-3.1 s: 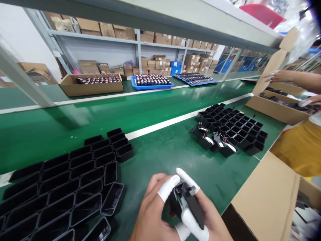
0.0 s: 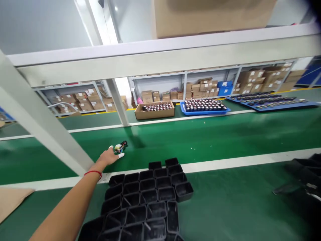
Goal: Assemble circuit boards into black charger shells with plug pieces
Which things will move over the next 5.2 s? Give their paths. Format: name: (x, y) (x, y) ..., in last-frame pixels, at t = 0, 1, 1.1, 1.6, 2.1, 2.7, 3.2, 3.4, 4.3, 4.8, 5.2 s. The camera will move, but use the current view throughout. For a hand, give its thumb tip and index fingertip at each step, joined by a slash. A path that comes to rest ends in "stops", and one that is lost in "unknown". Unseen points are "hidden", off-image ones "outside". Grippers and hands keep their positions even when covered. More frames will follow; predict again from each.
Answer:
green circuit board with white pad and black plug piece: (120, 148) outside outside outside outside outside outside outside outside outside outside
black charger shell: (184, 191) (184, 191) (184, 191) (194, 194) (206, 198) outside outside outside outside outside outside
black charger shell: (179, 179) (179, 179) (179, 179) hidden hidden hidden (200, 169) (202, 186) (200, 190) stops
left hand: (123, 152)/(119, 150) outside outside (186, 186)/(185, 178) (209, 200)/(202, 199) (221, 197)/(216, 179) (203, 173)/(197, 170) (206, 201)/(204, 185) outside outside outside

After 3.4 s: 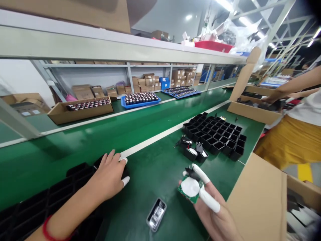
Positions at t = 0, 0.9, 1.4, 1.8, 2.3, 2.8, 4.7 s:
green circuit board with white pad and black plug piece: (191, 185) (190, 192) (190, 193) (186, 196) (201, 192) (175, 221) hidden
black charger shell: (156, 214) (166, 217) (167, 223) (178, 221) (182, 230) (157, 225) (155, 234)
left hand: (124, 180)/(125, 169) (173, 239)/(157, 208) outside/(166, 206) outside/(173, 190) outside/(186, 225) outside/(160, 198) (150, 209)/(157, 199)
right hand: (203, 189)/(195, 169) (201, 198)/(195, 172) (200, 203)/(198, 171) (197, 206)/(196, 170) (211, 202)/(211, 170) outside/(193, 178) unknown

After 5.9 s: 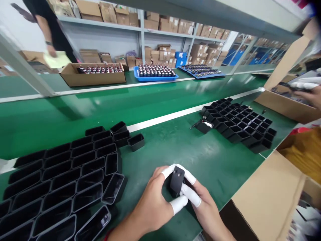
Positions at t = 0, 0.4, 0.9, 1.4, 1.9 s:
black charger shell: (175, 189) (177, 188) (179, 193) stops
left hand: (183, 198)/(179, 170) (183, 185)/(180, 177) (181, 179)/(176, 176) (178, 176)/(175, 180) (176, 176)/(175, 178)
right hand: (183, 184)/(178, 167) (183, 186)/(175, 169) (183, 182)/(179, 164) (191, 180)/(184, 165) (185, 183)/(181, 167)

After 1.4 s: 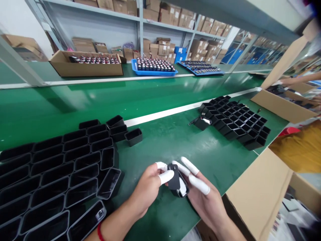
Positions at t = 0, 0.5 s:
right hand: (188, 175)/(182, 160) (182, 177)/(178, 162)

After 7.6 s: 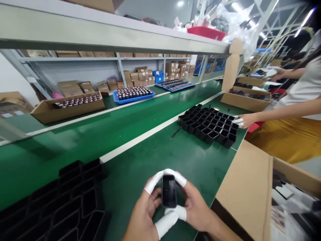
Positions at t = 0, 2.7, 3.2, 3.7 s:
black charger shell: (169, 191) (152, 191) (157, 184) (161, 178)
right hand: (166, 214)/(165, 174) (151, 181)/(149, 178) unknown

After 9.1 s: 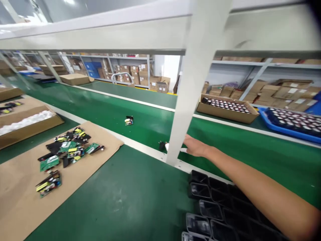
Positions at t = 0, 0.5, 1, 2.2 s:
green circuit board with white pad and black plug piece: (165, 147) (211, 144) hidden hidden
right hand: (179, 150)/(176, 144) (210, 147)/(208, 139) unknown

